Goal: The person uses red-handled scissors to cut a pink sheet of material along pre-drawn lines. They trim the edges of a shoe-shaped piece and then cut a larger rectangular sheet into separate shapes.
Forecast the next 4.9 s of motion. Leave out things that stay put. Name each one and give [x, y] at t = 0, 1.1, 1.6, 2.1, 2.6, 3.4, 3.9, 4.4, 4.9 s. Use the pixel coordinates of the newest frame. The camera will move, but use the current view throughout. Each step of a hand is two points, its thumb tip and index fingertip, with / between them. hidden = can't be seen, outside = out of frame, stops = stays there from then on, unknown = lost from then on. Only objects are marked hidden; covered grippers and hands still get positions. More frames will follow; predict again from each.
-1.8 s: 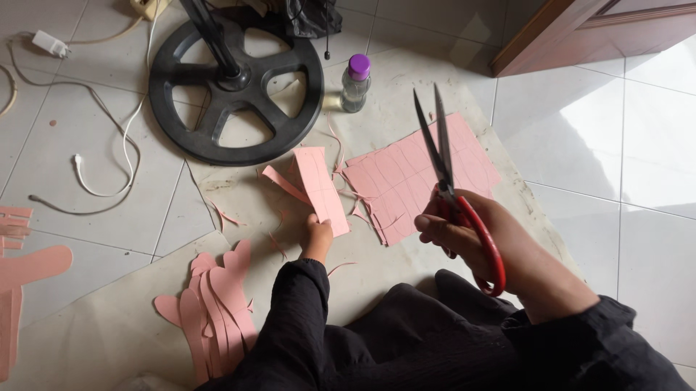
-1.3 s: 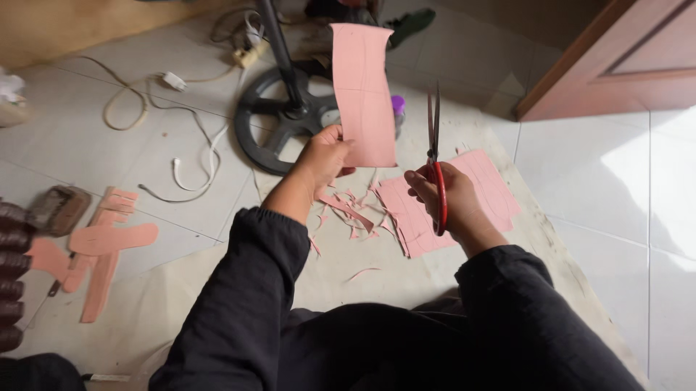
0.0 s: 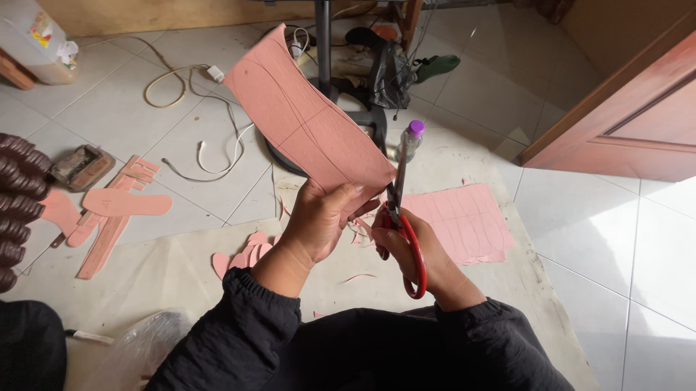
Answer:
red-handled scissors: [396, 214] [404, 210] [412, 214] [422, 215] [426, 217] [407, 219] stops
pink sheet piece with traced insole outlines: [307, 123] [298, 163] [301, 161] [309, 149] [312, 149] [309, 144] [307, 146] [310, 144] [311, 142]
left hand: [358, 184]/[369, 165] [372, 196]/[385, 190] [377, 193]/[393, 189] [379, 194]/[391, 178] [382, 198]/[392, 183] [366, 201]/[380, 191] [367, 200]/[380, 192] [364, 200]/[374, 187] [360, 200]/[371, 191]
right hand: [377, 232]/[377, 235] [391, 228]/[390, 229] [399, 226]/[397, 230] [414, 237]/[420, 240] [416, 238]/[419, 243] [400, 241]/[401, 244] [401, 239]/[401, 244] [406, 240]/[409, 247] [403, 241]/[406, 252]

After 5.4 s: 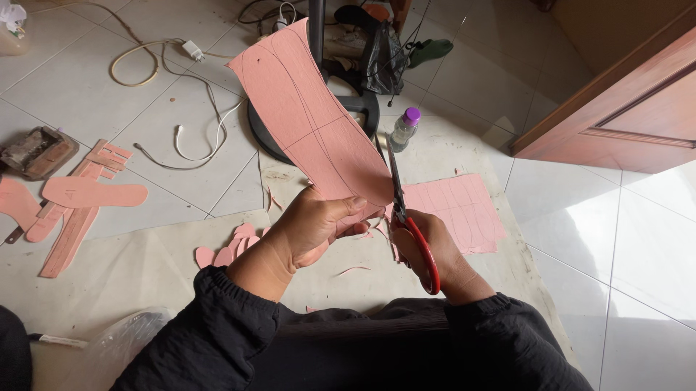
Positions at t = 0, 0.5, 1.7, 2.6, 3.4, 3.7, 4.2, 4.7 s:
red-handled scissors: [401, 213] [398, 214] [416, 204] [398, 229] [399, 233] stops
pink sheet piece with traced insole outlines: [313, 130] [311, 133] [326, 136] [335, 156] [332, 160] [330, 160] stops
left hand: [361, 197]/[374, 187] [357, 199]/[368, 187] [361, 209]/[371, 195] [345, 186]/[353, 169] [345, 184]/[352, 168] [342, 183]/[347, 167] [338, 184]/[343, 168] [336, 183]/[342, 170]
right hand: [394, 234]/[397, 241] [395, 232]/[394, 244] [402, 217]/[398, 229] [386, 254]/[388, 250] [386, 260]/[389, 257] [387, 263]/[388, 257] [389, 264]/[389, 263] [390, 260]/[390, 269]

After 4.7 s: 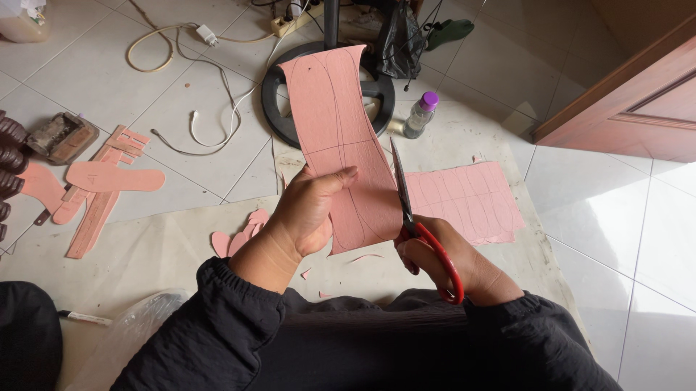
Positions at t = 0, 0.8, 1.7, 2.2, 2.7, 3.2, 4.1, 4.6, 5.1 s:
red-handled scissors: [409, 222] [414, 220] [412, 218] [417, 220] [421, 221] [421, 219] [426, 226] stops
pink sheet piece with traced insole outlines: [340, 147] [338, 145] [338, 143] [356, 155] [357, 159] [357, 161] [361, 181] [359, 177] [355, 176]
left hand: [350, 169]/[357, 156] [353, 169]/[358, 153] [351, 169]/[353, 149] [366, 182]/[376, 163] [366, 182]/[376, 172] [368, 182]/[376, 174] [360, 170]/[373, 167] [362, 172]/[371, 160] [356, 171]/[367, 160]
right hand: [404, 248]/[404, 257] [407, 237]/[414, 254] [412, 237]/[413, 251] [410, 244]/[412, 250] [412, 242]/[415, 253] [419, 245]/[423, 256] [411, 244]/[400, 233] [420, 246]/[426, 258] [424, 251]/[418, 256]

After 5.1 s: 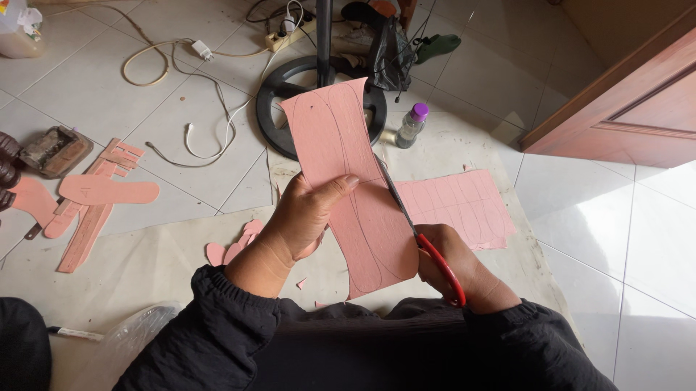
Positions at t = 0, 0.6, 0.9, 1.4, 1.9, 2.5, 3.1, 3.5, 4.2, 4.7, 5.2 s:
red-handled scissors: [416, 232] [420, 236] [418, 231] [418, 230] [426, 242] [421, 236] [398, 196] [394, 193] [400, 193] [396, 193] [395, 190]
pink sheet piece with traced insole outlines: [349, 185] [355, 194] [352, 189] [352, 191] [360, 208] [357, 204] [363, 210] [362, 208] [373, 218] stops
left hand: [350, 179]/[360, 169] [355, 185]/[364, 177] [354, 182]/[362, 171] [352, 181]/[362, 173] [355, 189]/[364, 183] [357, 189]/[363, 174] [362, 195]/[368, 177] [360, 191]/[368, 180] [371, 203]/[378, 193] stops
right hand: [418, 258]/[412, 262] [394, 256]/[392, 253] [407, 250]/[408, 261] [414, 251]/[411, 263] [398, 266]/[395, 257] [404, 261]/[412, 266] [393, 264]/[396, 253] [397, 260]/[401, 258] [394, 261]/[396, 248] [398, 254]/[398, 247] [397, 255]/[399, 251]

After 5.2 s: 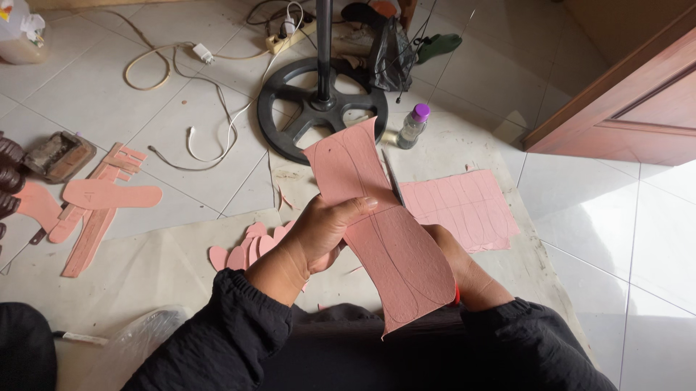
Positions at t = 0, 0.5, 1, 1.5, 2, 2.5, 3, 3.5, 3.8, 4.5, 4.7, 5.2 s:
red-handled scissors: [397, 191] [395, 191] [399, 196] [398, 196] [407, 223] [406, 235] [404, 232] [403, 223] [405, 214] [398, 204] [396, 200] [395, 198]
pink sheet piece with traced insole outlines: [376, 220] [377, 221] [383, 237] [383, 235] [379, 249] [377, 253] [375, 250] [381, 251] [388, 251] [388, 248] stops
left hand: [369, 202]/[378, 194] [369, 199]/[375, 191] [359, 194]/[369, 196] [361, 190]/[365, 201] [361, 204]/[369, 210] [362, 203]/[371, 201] [361, 200]/[369, 203] stops
right hand: [399, 256]/[402, 252] [402, 251]/[402, 251] [402, 269]/[402, 259] [409, 262]/[415, 248] [391, 263]/[386, 249] [393, 280]/[389, 257] [390, 267]/[388, 260] [398, 272]/[394, 257] [415, 264]/[406, 242] [399, 256]/[398, 242] [396, 259]/[397, 246] [395, 249]/[399, 231]

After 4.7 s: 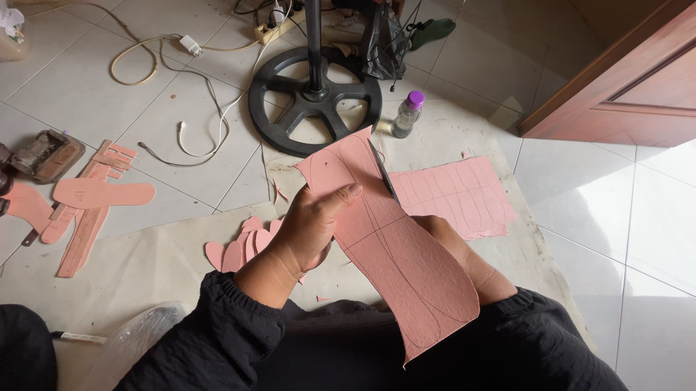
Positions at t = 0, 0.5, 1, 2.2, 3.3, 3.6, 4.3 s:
red-handled scissors: [391, 190] [391, 188] [394, 185] [390, 170] [408, 195] stops
pink sheet piece with traced insole outlines: [383, 237] [383, 234] [398, 253] [393, 233] [389, 244] [394, 239] [396, 247]
left hand: [354, 187]/[365, 193] [353, 188]/[365, 189] [349, 184]/[360, 180] [353, 166]/[362, 168] [374, 180]/[379, 189] [371, 177]/[379, 180] [372, 182]/[380, 189]
right hand: [393, 249]/[394, 235] [392, 239]/[396, 221] [402, 251]/[406, 222] [398, 229]/[400, 225] [392, 241]/[395, 239] [396, 234]/[396, 230] [397, 232]/[399, 239]

